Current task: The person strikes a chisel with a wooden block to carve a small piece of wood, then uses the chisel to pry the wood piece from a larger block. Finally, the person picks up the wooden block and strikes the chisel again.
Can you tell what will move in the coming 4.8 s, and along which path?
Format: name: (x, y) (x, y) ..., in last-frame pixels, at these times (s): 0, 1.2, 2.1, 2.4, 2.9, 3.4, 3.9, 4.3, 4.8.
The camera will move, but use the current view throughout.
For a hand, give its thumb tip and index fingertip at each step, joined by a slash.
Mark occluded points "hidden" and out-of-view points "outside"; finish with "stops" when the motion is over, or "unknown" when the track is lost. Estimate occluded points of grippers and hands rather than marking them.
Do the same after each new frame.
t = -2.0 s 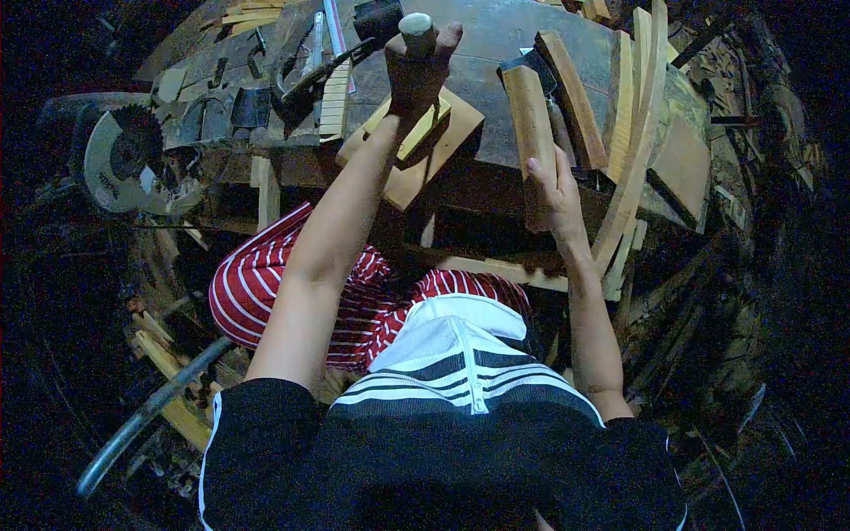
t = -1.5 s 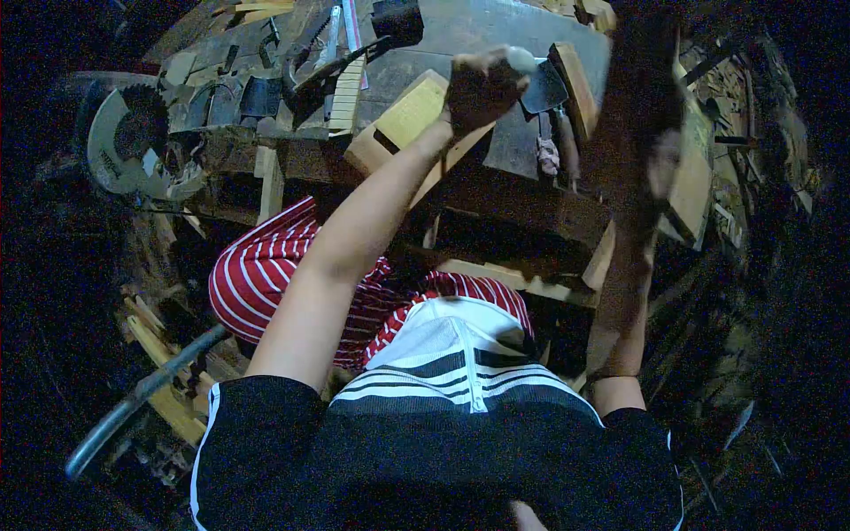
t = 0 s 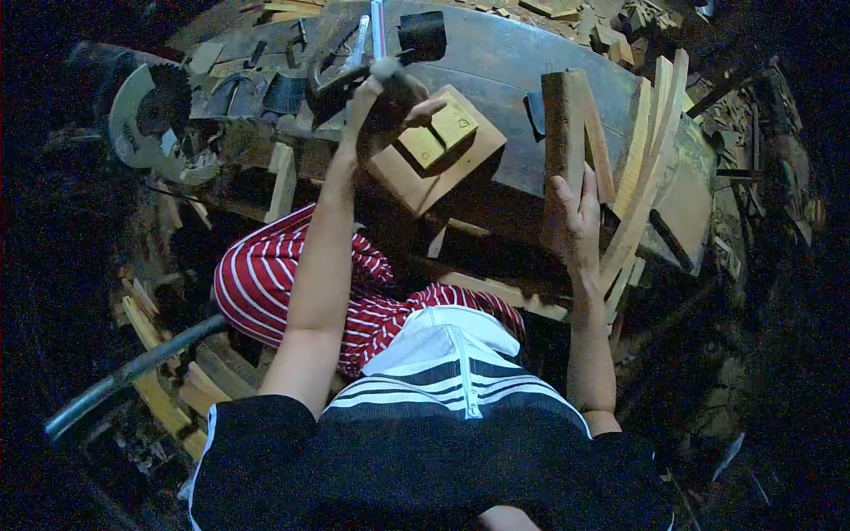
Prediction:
wooden-handled chisel: (398, 90) (406, 119) (405, 111) (430, 113) (409, 111) (389, 110) (370, 109) (392, 129) (477, 160)
long wooden striking block: (563, 157) (559, 168) (556, 172) (548, 162) (424, 66) (421, 78) (554, 155) (520, 145) (513, 126)
left hand: (431, 107)/(420, 105) (445, 116)/(433, 114) (446, 111)/(431, 106) (471, 121)/(455, 110) (458, 124)/(442, 125) (432, 130)/(432, 128) (367, 89)/(385, 103) (393, 97)/(397, 124) (467, 170)/(468, 144)
right hand: (560, 177)/(569, 157) (552, 190)/(566, 168) (548, 193)/(562, 172) (541, 182)/(557, 159) (482, 149)/(496, 111) (472, 143)/(480, 80) (550, 172)/(558, 157) (524, 175)/(544, 147) (502, 149)/(491, 109)

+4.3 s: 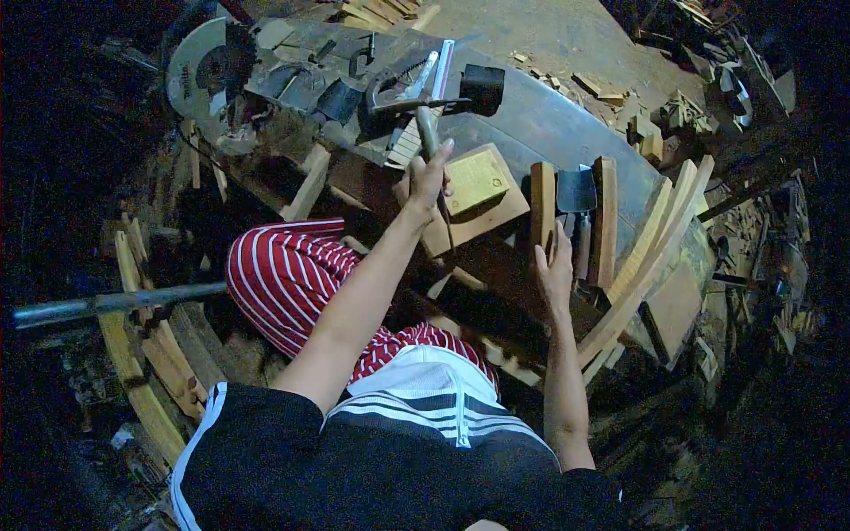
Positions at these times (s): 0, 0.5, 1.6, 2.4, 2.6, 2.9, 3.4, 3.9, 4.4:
wooden-handled chisel: (434, 170) (499, 220) (567, 227) (562, 220) stops
long wooden striking block: (542, 216) (541, 198) (541, 198) (541, 198) (540, 201) (543, 202) (491, 217) (519, 279) (607, 315)
left hand: (449, 143)/(444, 168) (491, 227)/(498, 204) (397, 135)/(386, 117) (453, 188)/(462, 189) (466, 218)/(470, 166) (463, 218)/(485, 169) (494, 232)/(506, 213) (516, 274)/(541, 261) (557, 281)/(592, 279)
right hand: (539, 245)/(563, 224) (530, 217)/(532, 180) (535, 218)/(551, 200) (522, 242)/(543, 220) (528, 242)/(553, 218) (531, 237)/(559, 219) (550, 233)/(546, 221) (537, 257)/(517, 247) (597, 326)/(589, 308)

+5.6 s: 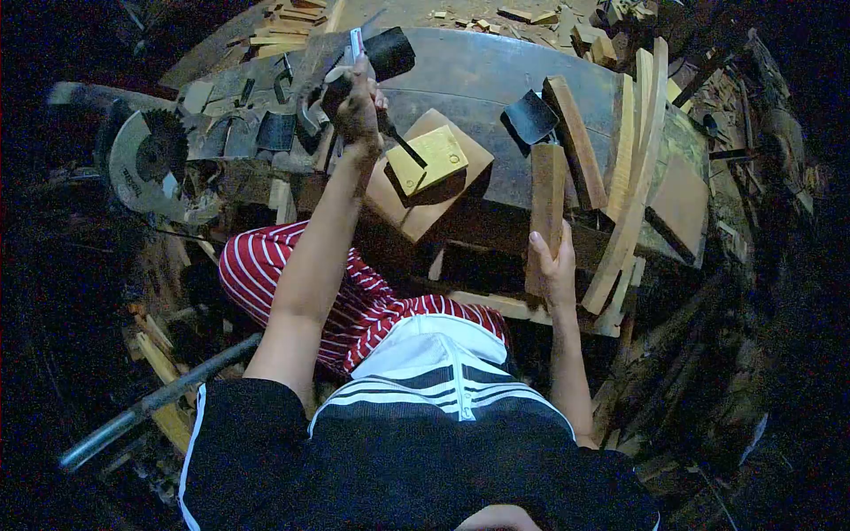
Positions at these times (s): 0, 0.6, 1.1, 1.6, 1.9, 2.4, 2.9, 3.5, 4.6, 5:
wooden-handled chisel: (372, 114) (399, 98) (421, 109) (412, 163) (400, 139) (404, 94) (406, 95) (412, 92) (438, 106) (429, 108)
long wooden striking block: (546, 212) (523, 212) (515, 210) (529, 218) (530, 218) (526, 215) (521, 215) (513, 212) (438, 88) (399, 90)
left hand: (360, 61)/(368, 86) (396, 55)/(396, 72) (438, 91)/(432, 92) (421, 178)/(433, 126) (432, 141)/(431, 115) (410, 58)/(419, 59) (416, 58)/(404, 78) (410, 64)/(413, 65) (454, 102)/(440, 101) (455, 107)/(443, 95)
right hand: (535, 233)/(546, 218) (518, 229)/(528, 213) (509, 227)/(520, 213) (520, 233)/(532, 222) (522, 232)/(533, 222) (517, 231)/(528, 222) (512, 231)/(524, 221) (506, 229)/(517, 220) (433, 135)/(447, 94) (447, 159)/(452, 113)

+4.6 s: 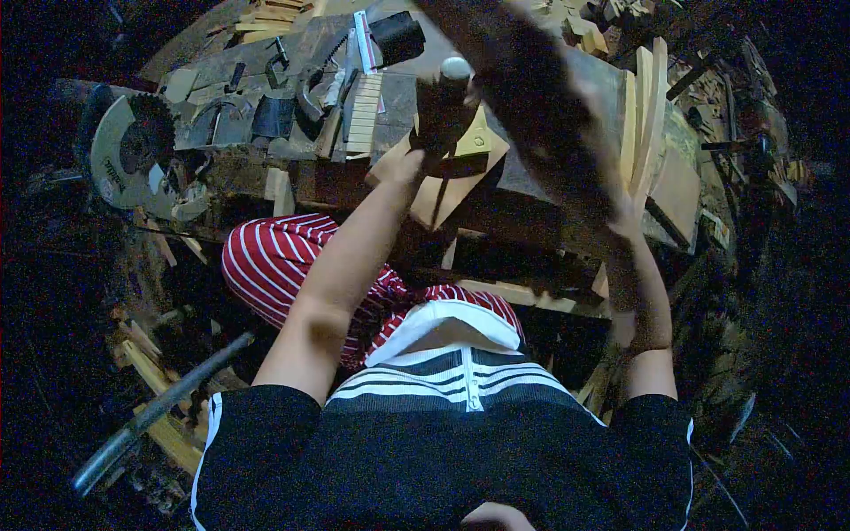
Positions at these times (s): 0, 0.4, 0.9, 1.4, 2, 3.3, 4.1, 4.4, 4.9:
wooden-handled chisel: (452, 93) (447, 95) (440, 97) (388, 108) (399, 106) hidden (425, 102) (415, 117) (385, 130)
long wooden striking block: (505, 66) (450, 65) (502, 161) (498, 162) (510, 171) (426, 81) (454, 65) (490, 157) (491, 171)
left hand: (478, 88)/(465, 85) (482, 93)/(471, 80) (463, 77)/(454, 83) (372, 74)/(367, 80) (381, 68)/(377, 73) (438, 112)/(424, 87) (453, 107)/(432, 81) (436, 103)/(421, 96) (371, 113)/(365, 112)
right hand: (506, 109)/(518, 72) (499, 137)/(503, 94) (505, 189)/(520, 165) (501, 192)/(515, 172) (509, 198)/(526, 178) (487, 152)/(496, 74) (489, 162)/(497, 94) (493, 189)/(510, 161) (499, 194)/(502, 170)

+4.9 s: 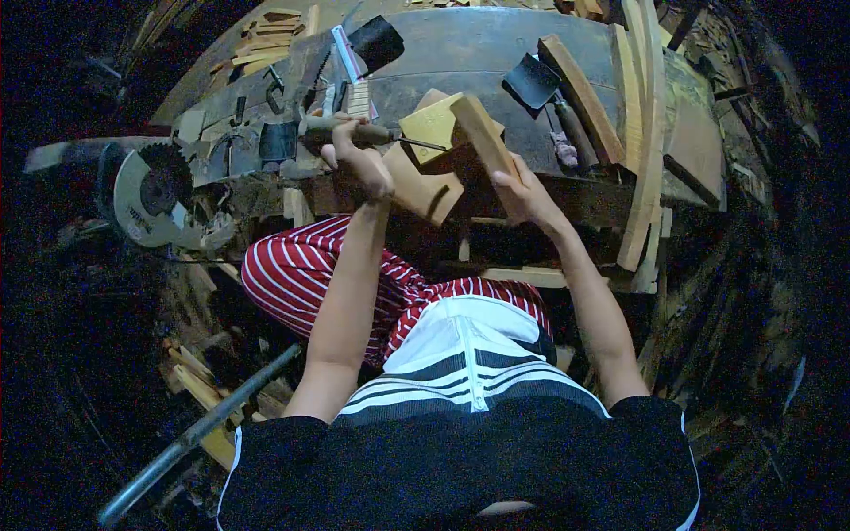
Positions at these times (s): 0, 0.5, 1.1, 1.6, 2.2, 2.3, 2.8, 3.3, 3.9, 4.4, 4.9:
wooden-handled chisel: (368, 133) (382, 155) (392, 156) (369, 149) (378, 129) (372, 126) (379, 129) (384, 124) (393, 125) (382, 131) (372, 137)
long wooden striking block: (487, 153) (531, 171) (540, 178) (540, 180) (536, 179) (534, 177) (534, 178) (532, 177) (402, 60) (363, 118) (507, 98)
left hand: (350, 120)/(346, 120) (416, 154)/(411, 147) (415, 166)/(412, 159) (330, 121)/(347, 131) (358, 102)/(373, 113) (362, 102)/(374, 114) (376, 97)/(380, 106) (391, 93)/(392, 105) (434, 101)/(432, 117) (424, 103)/(422, 122) (373, 105)/(373, 119)
right hand: (498, 174)/(500, 149) (538, 183)/(533, 172) (542, 190)/(539, 181) (542, 189)/(539, 182) (539, 189)/(536, 179) (539, 189)/(535, 180) (540, 190)/(538, 183) (537, 188)/(536, 183) (476, 149)/(464, 72) (439, 135)/(384, 69) (511, 123)/(514, 99)

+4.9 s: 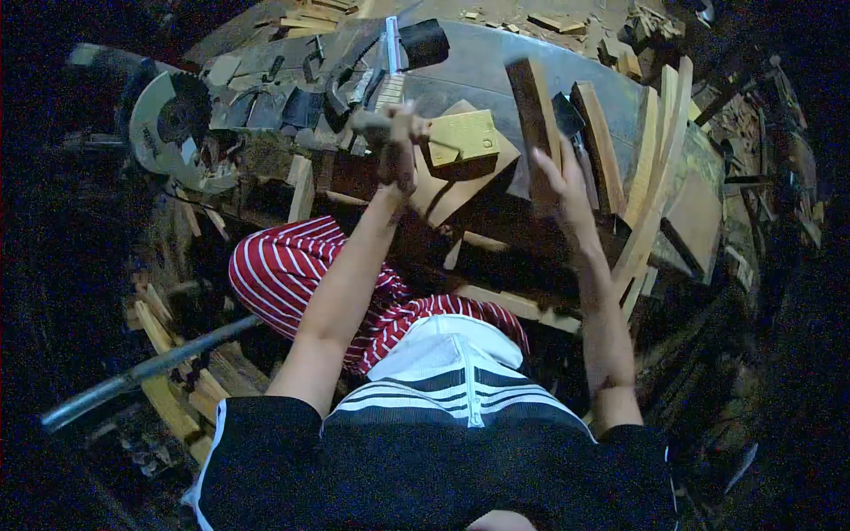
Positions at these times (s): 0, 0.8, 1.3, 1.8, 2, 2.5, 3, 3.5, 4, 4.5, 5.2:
wooden-handled chisel: (401, 131) (509, 156) (529, 155) (530, 150) (528, 149) (525, 142) (528, 144) (524, 144) (525, 143) (522, 144) (512, 140)
long wooden striking block: (538, 130) (549, 214) (548, 225) (549, 223) (551, 220) (550, 215) (549, 218) (572, 202) (598, 165) (652, 152) (578, 114)
left hand: (412, 102)/(406, 115) (537, 160)/(532, 143) (562, 154)/(563, 144) (567, 145)/(563, 135) (570, 145)/(563, 135) (561, 134)/(557, 123) (565, 140)/(558, 126) (559, 137)/(556, 124) (561, 136)/(555, 124) (563, 139)/(554, 125) (551, 131)/(538, 124)
right hand: (536, 154)/(543, 132) (542, 217)/(548, 202) (547, 225)/(554, 210) (549, 224)/(556, 210) (549, 224)/(554, 211) (546, 222)/(554, 207) (544, 223)/(553, 207) (568, 204)/(585, 188) (594, 186)/(600, 171) (621, 186)/(626, 165) (578, 197)/(582, 160)

